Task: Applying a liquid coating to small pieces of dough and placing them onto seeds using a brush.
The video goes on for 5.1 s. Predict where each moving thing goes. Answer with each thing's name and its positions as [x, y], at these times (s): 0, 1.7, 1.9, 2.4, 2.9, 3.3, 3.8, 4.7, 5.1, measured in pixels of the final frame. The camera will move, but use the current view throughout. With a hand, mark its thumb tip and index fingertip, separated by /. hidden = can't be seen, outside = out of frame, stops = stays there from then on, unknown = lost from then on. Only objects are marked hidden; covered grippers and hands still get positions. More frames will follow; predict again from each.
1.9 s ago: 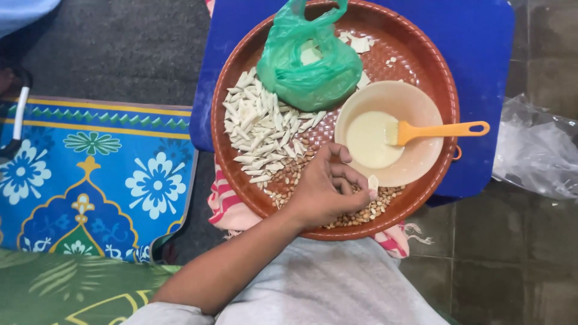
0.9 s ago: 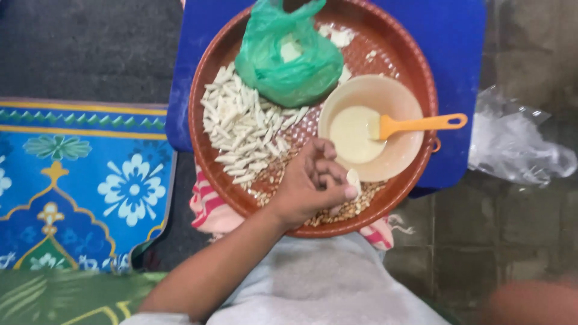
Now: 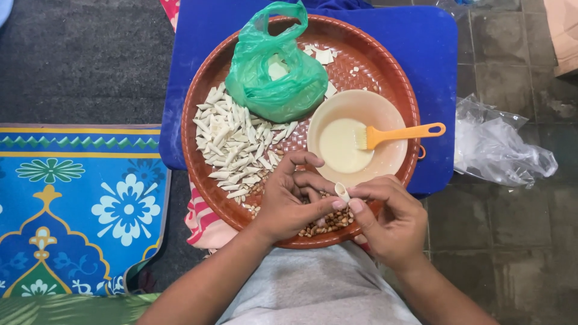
small rolled dough piece: [342, 192] [323, 176] [312, 166] [320, 167] [294, 158] hidden hidden hidden hidden
left hand: [334, 204]/[318, 164] [316, 179]/[304, 148] [308, 171]/[293, 145] [317, 174]/[299, 150] [282, 165]/[259, 132] [239, 145]/[228, 107] [257, 147]/[255, 112] [280, 143]/[287, 129] [277, 145]/[283, 129]
right hand: [354, 206]/[354, 195] [349, 196]/[351, 189] [341, 197]/[340, 190] [329, 201]/[326, 187] [354, 195]/[354, 179] [357, 210]/[355, 200] [320, 241]/[309, 230] [316, 234]/[309, 215] [320, 235]/[314, 208]

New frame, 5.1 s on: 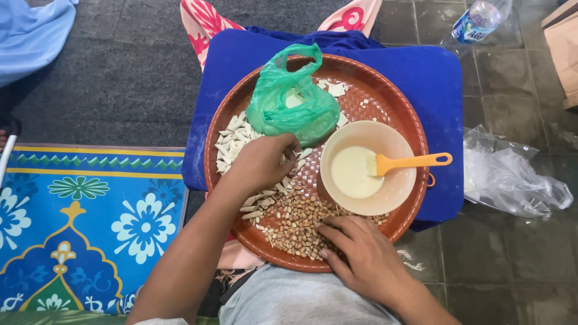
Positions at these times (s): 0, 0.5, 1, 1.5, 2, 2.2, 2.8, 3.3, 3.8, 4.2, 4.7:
flat square dough piece: hidden hidden hidden hidden hidden hidden hidden hidden hidden [308, 101] [302, 175]
left hand: [287, 166]/[293, 152] [306, 248]/[311, 229] [310, 247]/[308, 238] [278, 220]/[280, 207] [283, 220]/[280, 216] [285, 215]/[284, 205] [286, 105]/[297, 101] [298, 101]/[293, 102] [296, 93]/[297, 90] [299, 100]/[299, 93] [293, 186]/[296, 165]
right hand: [326, 253]/[321, 227] [337, 246]/[325, 232] [336, 256]/[322, 242] [339, 248]/[331, 238] [357, 231]/[353, 223] [363, 221]/[366, 218] [368, 229]/[370, 220] [365, 235]/[368, 226] [368, 236]/[370, 227] [370, 240]/[369, 226] [366, 246]/[365, 242]

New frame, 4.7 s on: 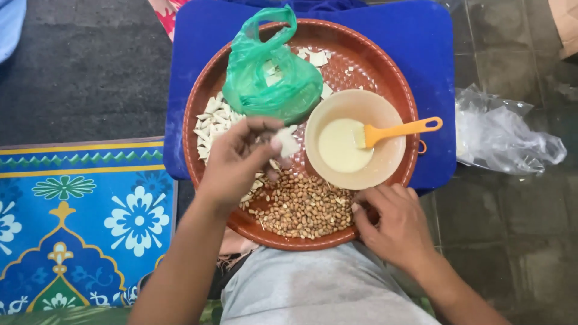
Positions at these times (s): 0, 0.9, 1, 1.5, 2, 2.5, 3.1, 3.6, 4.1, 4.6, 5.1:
flat square dough piece: [286, 141] [307, 188] [306, 188] [307, 186] [305, 184] [291, 177] [291, 174] [286, 168] [270, 161] [265, 158] [283, 169]
left hand: [277, 154]/[279, 130] [302, 196]/[302, 183] [302, 196]/[301, 183] [305, 196]/[301, 181] [301, 193]/[296, 178] [289, 185]/[284, 172] [289, 183]/[285, 170] [283, 178]/[278, 166] [269, 171]/[263, 158] [264, 169]/[258, 157] [282, 180]/[277, 167]
right hand: [358, 209]/[358, 205] [363, 194]/[366, 193] [361, 194]/[364, 192] [341, 198]/[340, 191] [352, 196]/[350, 190] [321, 198]/[316, 189] [308, 201]/[310, 194] [289, 208]/[291, 203] [280, 205]/[284, 201] [263, 207]/[265, 208] [289, 203]/[289, 195]

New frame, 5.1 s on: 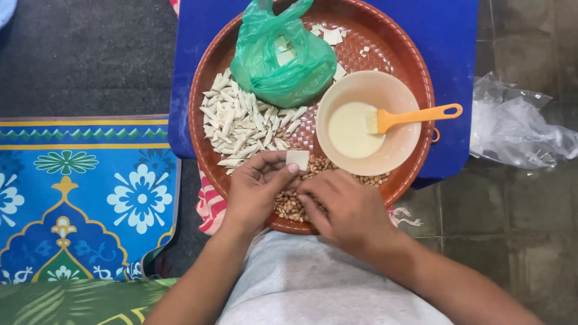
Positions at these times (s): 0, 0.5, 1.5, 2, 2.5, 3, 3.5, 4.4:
flat square dough piece: [297, 160] [320, 165] [331, 161] [325, 165] [321, 164] [323, 143] [342, 116] [348, 116]
orange pastry brush: [413, 116] [413, 116] [413, 116] [413, 116] [413, 116] [411, 122] [412, 136] [424, 140]
left hand: [296, 171]/[291, 158] [313, 177]/[317, 159] [319, 176]/[325, 172] [319, 182]/[322, 176] [312, 174]/[308, 171] [319, 145]/[316, 140] [337, 123]/[334, 123] [343, 125]/[338, 119]
right hand: [305, 195]/[304, 187] [327, 173]/[328, 169] [335, 175]/[335, 170] [350, 188]/[334, 173] [454, 149]/[486, 134] [423, 122]/[430, 123] [412, 138]/[419, 137] [437, 144]/[449, 142]

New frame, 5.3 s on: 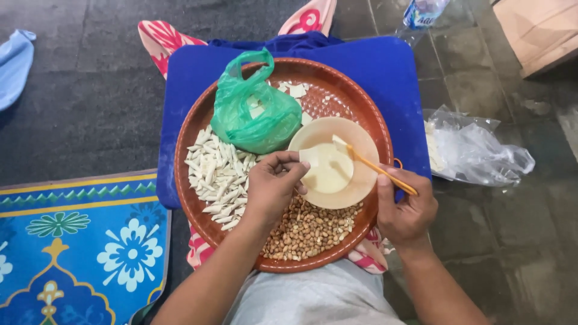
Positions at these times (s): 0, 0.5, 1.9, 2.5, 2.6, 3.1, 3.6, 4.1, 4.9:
orange pastry brush: [373, 165] [358, 161] [372, 168] [376, 171] [369, 172] [369, 179] [385, 179] [374, 182] [385, 180]
right hand: [383, 170]/[390, 168] [361, 169]/[366, 165] [382, 176]/[389, 174] [386, 180]/[391, 174] [380, 181]/[385, 174] [378, 184]/[379, 176] [395, 184]/[401, 175] [383, 183]/[386, 176] [397, 179]/[403, 171]

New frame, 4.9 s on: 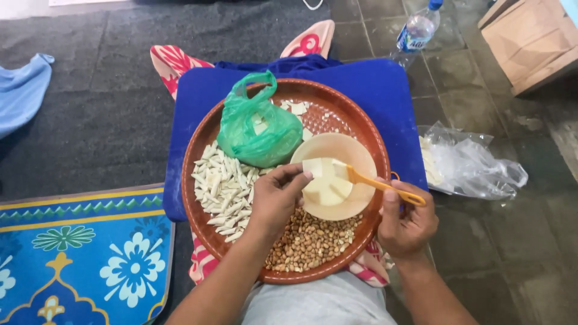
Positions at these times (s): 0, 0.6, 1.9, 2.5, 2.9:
flat square dough piece: [312, 168] [317, 166] [323, 170] stops
orange pastry brush: [377, 185] [395, 171] [391, 179] [377, 163] [386, 165]
left hand: [309, 174]/[306, 167] [313, 174]/[309, 164] [318, 175]/[315, 168] stops
right hand: [389, 184]/[395, 177] [415, 174]/[418, 167] [414, 181]/[416, 171] [399, 165]/[401, 155] [404, 168]/[406, 158]

